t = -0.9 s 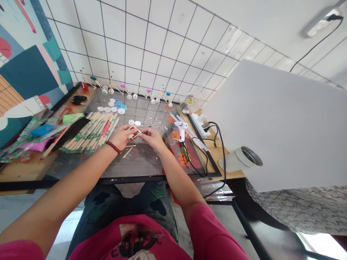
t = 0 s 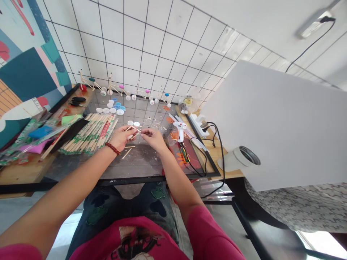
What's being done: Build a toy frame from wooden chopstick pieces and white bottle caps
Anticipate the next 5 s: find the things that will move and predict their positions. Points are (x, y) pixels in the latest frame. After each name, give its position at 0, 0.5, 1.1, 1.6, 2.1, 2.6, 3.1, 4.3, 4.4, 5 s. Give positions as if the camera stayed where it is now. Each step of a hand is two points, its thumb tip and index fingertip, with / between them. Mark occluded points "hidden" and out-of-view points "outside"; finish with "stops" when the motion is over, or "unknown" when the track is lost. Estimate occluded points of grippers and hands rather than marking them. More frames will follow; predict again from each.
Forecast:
red-handled pliers: (165, 144) (165, 146) (161, 141) (150, 142) (148, 143) (148, 141) (147, 138) (154, 140) (154, 140) (168, 144)
chopstick frame with white bottle-cap wheel: (131, 134) (132, 135) (132, 138) (133, 141) (133, 143) (133, 141) (131, 140) stops
short wooden chopstick piece: (138, 130) (153, 138) (153, 138) hidden hidden hidden hidden hidden hidden (149, 134)
left hand: (141, 131)/(136, 130) (140, 129)/(136, 130) (141, 132)/(140, 132) (144, 136)/(140, 139) (147, 141)/(141, 143) (145, 138)/(141, 140) (144, 137)/(139, 141) (140, 132)/(140, 130) (140, 132)/(140, 131) (143, 137)/(140, 133)
right hand: (140, 134)/(141, 134) (162, 155)/(166, 154) (159, 148)/(157, 146) (152, 155)/(150, 152) (153, 156)/(151, 154) (151, 152)/(153, 148) (153, 149)/(153, 147) (153, 148)/(160, 142) (153, 148)/(160, 143) (149, 136)/(149, 135)

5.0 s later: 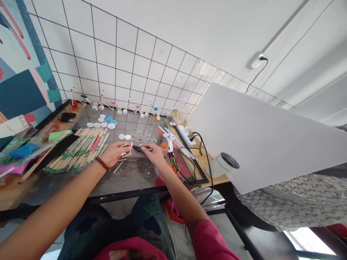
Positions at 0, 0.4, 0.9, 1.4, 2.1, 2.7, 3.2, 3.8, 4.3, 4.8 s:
short wooden chopstick piece: (140, 147) (133, 148) (134, 151) (133, 151) (132, 151) (136, 150) (136, 147) (142, 146) hidden hidden
left hand: (134, 149)/(131, 145) (137, 153)/(133, 150) (135, 147)/(131, 148) (136, 150)/(132, 149) (136, 149)/(132, 149) (133, 145)/(129, 146) (136, 152)/(131, 147) (129, 146)/(129, 142) (127, 142)/(124, 140) (133, 143)/(130, 142)
right hand: (141, 148)/(140, 147) (132, 147)/(134, 147) (132, 147)/(135, 148) (131, 151)/(133, 149) (131, 152)/(132, 150) (135, 150)/(136, 148) (136, 146)/(138, 144) (148, 157)/(149, 153) (145, 146)/(149, 154) (149, 162)/(143, 155)

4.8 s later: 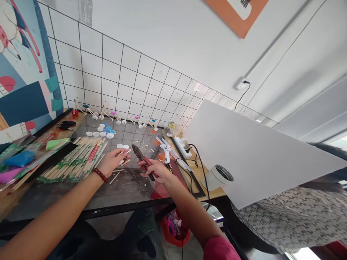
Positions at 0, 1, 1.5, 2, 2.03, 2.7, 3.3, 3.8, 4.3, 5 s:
right hand: (146, 173)/(141, 165) (145, 175)/(137, 165) (145, 176)/(137, 167) (146, 175)/(140, 169) (145, 175)/(140, 169) (144, 176)/(137, 166) (145, 176)/(139, 168) (146, 174)/(143, 170) (148, 170)/(146, 168) (140, 169)/(147, 162)

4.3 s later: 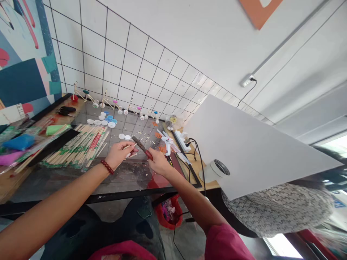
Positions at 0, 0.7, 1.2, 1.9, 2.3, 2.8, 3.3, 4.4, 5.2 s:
red-handled pliers: (144, 149) (146, 152) (145, 151) (143, 150) (146, 150) (156, 155) stops
chopstick frame with white bottle-cap wheel: (130, 152) (123, 148) (123, 146) (116, 144) (121, 147) (127, 151) stops
left hand: (139, 146)/(136, 146) (132, 141)/(129, 139) (130, 139)/(128, 138) (123, 137)/(120, 135) (129, 141)/(126, 140) (136, 145)/(132, 146) stops
right hand: (150, 161)/(148, 159) (142, 159)/(149, 153) (146, 156)/(149, 153) (142, 154)/(146, 151) (145, 155)/(148, 152) (132, 146)/(132, 145) (139, 142)/(139, 143) (133, 150)/(134, 149) (132, 152)/(134, 150)

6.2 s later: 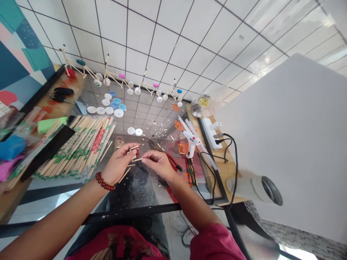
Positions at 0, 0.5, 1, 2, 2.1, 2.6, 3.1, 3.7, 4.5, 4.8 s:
chopstick frame with white bottle-cap wheel: (133, 155) (134, 157) (136, 161) (135, 161) (134, 161) (134, 158) (134, 165) (135, 164) (141, 161) (141, 162)
short wooden chopstick piece: (140, 160) (149, 152) (142, 160) (143, 162) (142, 162) (140, 156) (143, 153) (144, 150) (143, 154) (142, 157)
left hand: (141, 151)/(139, 146) (142, 150)/(140, 151) (145, 156)/(143, 154) (145, 157)/(141, 155) (146, 158)/(141, 155) (144, 155)/(140, 148) (142, 154)/(141, 152) (133, 158)/(129, 162) (141, 157)/(139, 153) (141, 157)/(141, 156)
right hand: (141, 161)/(142, 160) (149, 152)/(148, 149) (141, 161)/(146, 152) (140, 162)/(146, 153) (140, 161)/(146, 153) (141, 161)/(142, 158) (147, 155)/(147, 154) (147, 153)/(148, 151) (148, 155)/(147, 156) (148, 159)/(145, 159)

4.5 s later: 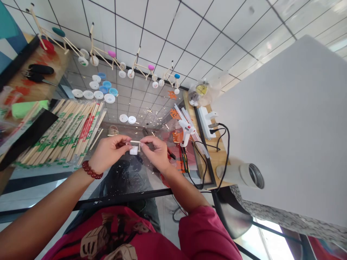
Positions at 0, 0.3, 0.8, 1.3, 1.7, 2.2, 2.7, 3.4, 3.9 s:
right hand: (141, 144)/(140, 144) (141, 147)/(138, 148) (139, 147)/(137, 147) (139, 146)/(136, 147) (136, 149)/(137, 140) (138, 145)/(135, 144) (138, 144)/(134, 144) (138, 142)/(137, 140) (136, 145)/(136, 142)

